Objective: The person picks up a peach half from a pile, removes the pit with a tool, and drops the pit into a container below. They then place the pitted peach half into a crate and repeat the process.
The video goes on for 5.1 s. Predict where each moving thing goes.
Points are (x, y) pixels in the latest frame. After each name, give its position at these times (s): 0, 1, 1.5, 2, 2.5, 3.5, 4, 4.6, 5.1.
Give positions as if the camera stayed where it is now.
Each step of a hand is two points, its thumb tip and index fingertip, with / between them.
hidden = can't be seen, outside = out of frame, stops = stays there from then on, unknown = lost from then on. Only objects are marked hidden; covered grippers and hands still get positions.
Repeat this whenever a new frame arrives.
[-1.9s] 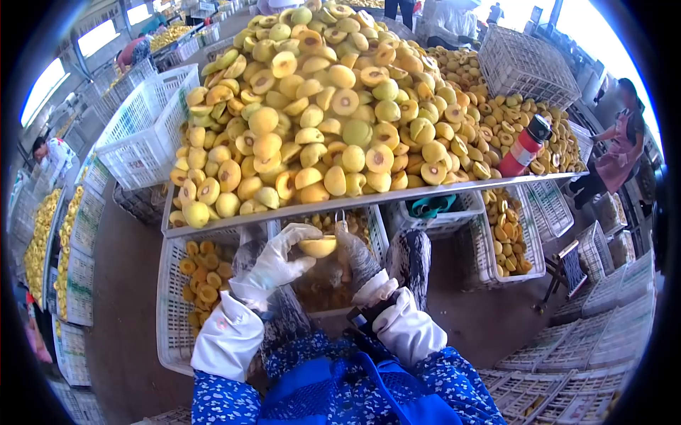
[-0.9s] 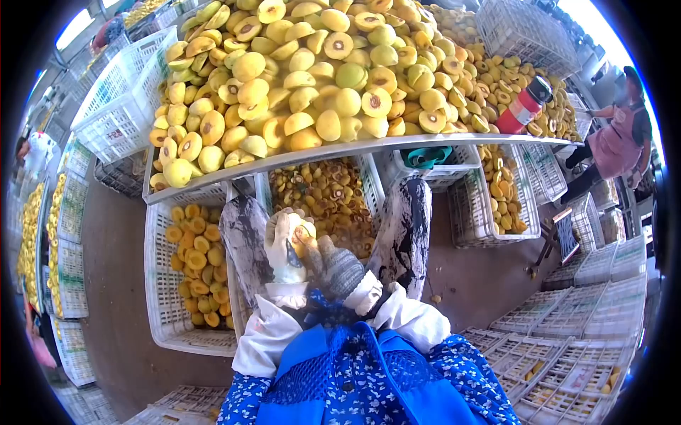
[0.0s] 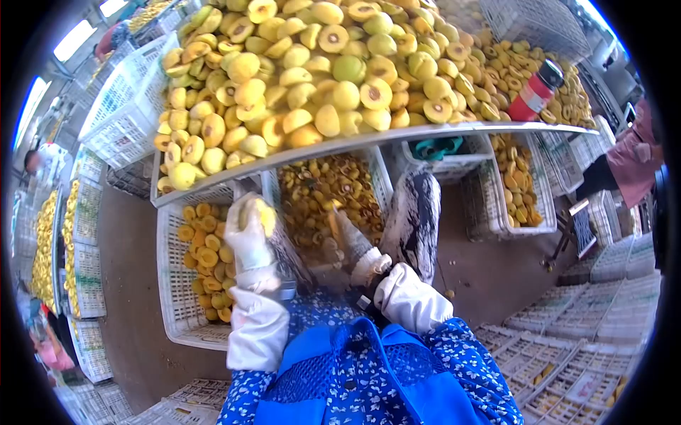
metal pitting tool: (334, 219) (318, 202) (315, 208) (314, 219) (321, 235) (325, 248) (320, 249) (319, 250) (317, 220)
yellow peach half: (252, 146) (254, 147) (308, 200) (308, 210) (316, 223) (316, 241) (317, 236) (319, 234) hidden
left hand: (255, 203)/(250, 194) (249, 149)/(248, 141) (287, 192)/(304, 183) (281, 196)/(301, 195) (312, 197)/(319, 207) (308, 223)/(320, 225) (313, 213)/(323, 225) (312, 216)/(319, 219) (234, 148)/(226, 124)
right hand: (339, 211)/(328, 236) (326, 221)/(324, 223) (320, 219)/(332, 219) (326, 261)/(316, 218) (321, 255)/(332, 236) (329, 252)/(342, 252) (321, 258)/(317, 257) (323, 262)/(316, 266) (327, 219)/(318, 242)

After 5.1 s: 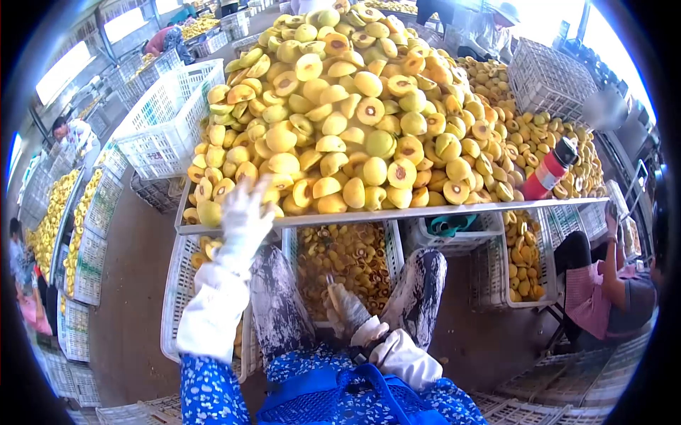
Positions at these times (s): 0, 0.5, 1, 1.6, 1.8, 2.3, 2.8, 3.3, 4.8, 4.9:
metal pitting tool: (331, 284) (336, 279) (325, 282) (326, 296) (325, 300) (324, 302) (340, 303) (334, 291) (324, 287) (322, 287)
yellow peach half: (283, 164) (271, 222) (314, 285) (321, 290) (324, 293) (333, 301) (306, 293) hidden hidden hidden
yellow peach half: hidden (283, 174) (283, 174) (283, 174) (283, 174) (283, 174) (283, 174) (279, 167) (318, 276) (316, 277)
peach pit: hidden (272, 219) (317, 278) hidden hidden hidden (338, 290) hidden hidden hidden
left hand: (266, 205)/(263, 181) (273, 214)/(275, 208) (303, 267)/(316, 259) (299, 265)/(314, 267) (302, 267)/(317, 271) (324, 269)/(336, 282) (284, 260)/(303, 265) (283, 194)/(294, 170) (302, 268)/(312, 262) (303, 267)/(312, 263)
right hand: (340, 284)/(328, 303) (333, 298)/(331, 291) (334, 297)/(334, 292) (325, 304)/(331, 300) (325, 311)/(328, 299) (325, 319)/(318, 303) (351, 298)/(336, 318) (339, 294)/(337, 312) (325, 296)/(323, 294) (323, 300)/(323, 295)

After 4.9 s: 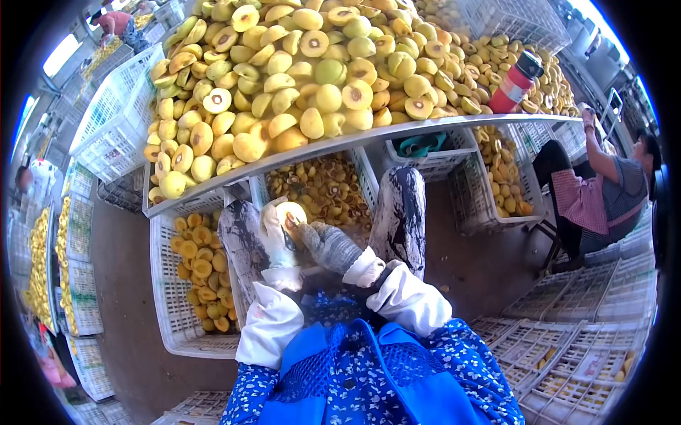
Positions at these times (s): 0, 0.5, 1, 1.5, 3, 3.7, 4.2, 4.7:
metal pitting tool: (297, 225) (307, 236) (301, 232) (310, 187) (275, 214) (284, 236) (285, 248) (298, 243)
yellow peach half: (289, 217) (300, 222) (276, 213) (249, 192) hidden hidden hidden hidden
yellow peach half: (248, 147) (248, 147) (248, 147) (248, 147) (260, 207) (274, 226) (282, 236) (293, 227)
left hand: (273, 208)/(282, 203) (286, 206)/(299, 200) (261, 199)/(265, 195) (228, 184)/(240, 177) (253, 201)/(250, 191) (244, 213)/(265, 210) (264, 220)/(276, 218) (271, 209)/(282, 210)
right hand: (301, 238)/(300, 234) (314, 230)/(301, 241) (317, 221)/(307, 245) (311, 196)/(301, 212) (287, 231)/(299, 226) (288, 247)/(301, 241) (290, 250)/(286, 260) (298, 246)/(291, 257)

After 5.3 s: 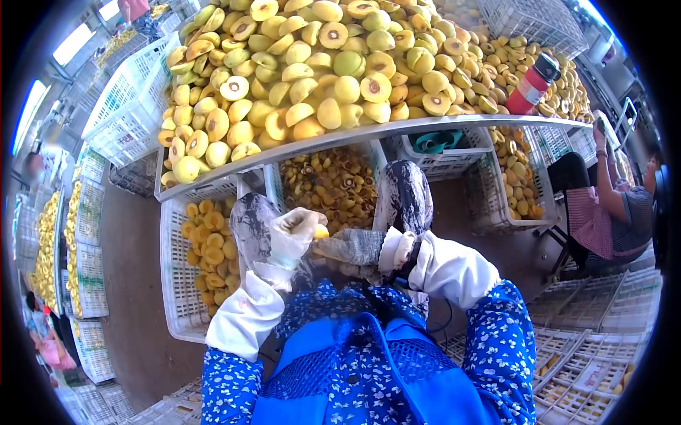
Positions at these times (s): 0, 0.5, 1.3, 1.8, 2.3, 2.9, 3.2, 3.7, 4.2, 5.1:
metal pitting tool: (317, 245) (323, 223) (303, 203) (290, 214) (299, 228) (304, 227) (307, 224) (314, 207) (301, 241) (311, 217)
yellow peach half: hidden hidden (247, 173) (281, 203) (297, 219) (298, 222) (301, 215) (299, 206) (297, 216) hidden
left hand: (311, 211)/(317, 218) (225, 182)/(203, 171) (226, 163)/(252, 156) (259, 195)/(274, 190) (282, 200)/(299, 206) (285, 198)/(296, 198) (286, 190)/(299, 192) (275, 182)/(297, 182) (268, 194)/(291, 193) (254, 138)/(238, 121)
right hand: (322, 239)/(331, 266) (331, 212)/(322, 236) (316, 219)/(319, 221) (292, 220)/(309, 219) (304, 230)/(312, 241) (309, 223)/(309, 246) (312, 232)/(309, 245) (323, 216)/(322, 222) (304, 237)/(314, 262) (317, 224)/(315, 230)

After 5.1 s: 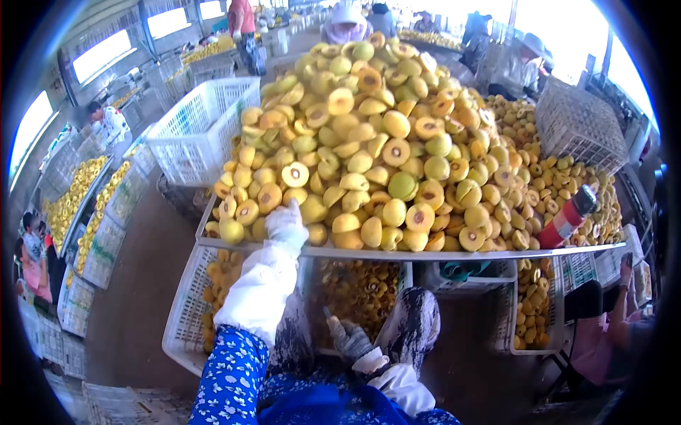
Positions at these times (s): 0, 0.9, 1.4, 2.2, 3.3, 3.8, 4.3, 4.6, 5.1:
metal pitting tool: (329, 316) (350, 320) (336, 291) (336, 316) (343, 326) (340, 328) (330, 339) (346, 326) (341, 316)
yellow peach half: hidden (291, 206) (326, 279) (327, 310) (337, 319) (343, 321) (332, 317) (248, 275) hidden
peach pit: hidden hidden (327, 279) (328, 310) (338, 319) (340, 323) (326, 325) hidden hidden
left hand: (300, 229)/(290, 208) (294, 210)/(288, 199) (306, 268)/(326, 265) (329, 303)/(328, 294) (329, 310)/(333, 302) (334, 301)/(343, 304) (322, 296)/(337, 300) (261, 270)/(256, 265) (334, 220)/(329, 208)
right hand: (332, 324)/(328, 327) (346, 320)/(344, 324) (343, 310)/(352, 309) (334, 323)/(349, 324) (342, 345)/(346, 330) (334, 343)/(335, 335) (345, 336)/(326, 349) (345, 316)/(332, 328) (343, 320)/(336, 329)

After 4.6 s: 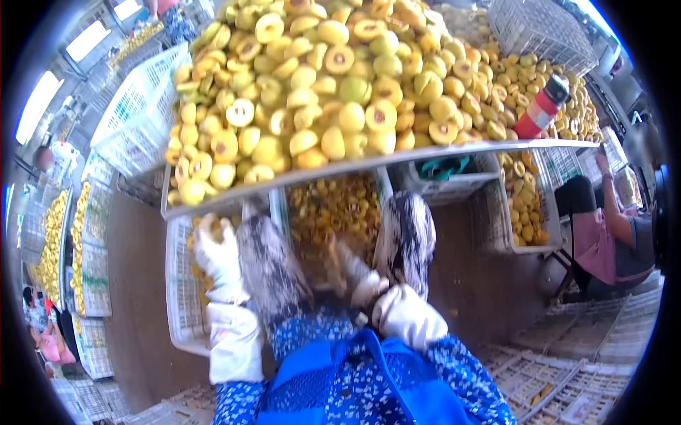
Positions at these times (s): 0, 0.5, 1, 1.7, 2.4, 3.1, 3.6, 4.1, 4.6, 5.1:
metal pitting tool: (333, 251) (324, 242) (302, 228) (315, 257) (324, 270) (335, 284) (309, 261) (312, 252) (310, 235) (306, 237)
yellow peach half: hidden (281, 139) (282, 228) (304, 244) (327, 256) (329, 265) (293, 236) hidden hidden hidden
yellow peach half: (259, 174) (259, 174) (259, 174) (259, 174) (259, 174) (259, 174) (259, 174) (261, 174) (266, 186) (301, 227)
peach pit: hidden hidden (284, 228) hidden hidden hidden (312, 250) hidden hidden hidden
left hand: (228, 218)/(221, 214) (288, 140)/(279, 129) (290, 230)/(280, 210) (282, 234)/(289, 231) (320, 245)/(325, 244) (325, 255)/(332, 249) (275, 220)/(286, 218) (260, 179)/(244, 160) (245, 175)/(257, 165) (291, 219)/(296, 211)
right hand: (329, 239)/(319, 257) (328, 244)/(323, 257) (309, 248)/(317, 244) (308, 264)/(320, 258) (322, 272)/(315, 277) (337, 273)/(336, 299) (315, 265)/(306, 268) (317, 256)/(313, 267) (318, 251)/(317, 249) (316, 262)/(313, 242)

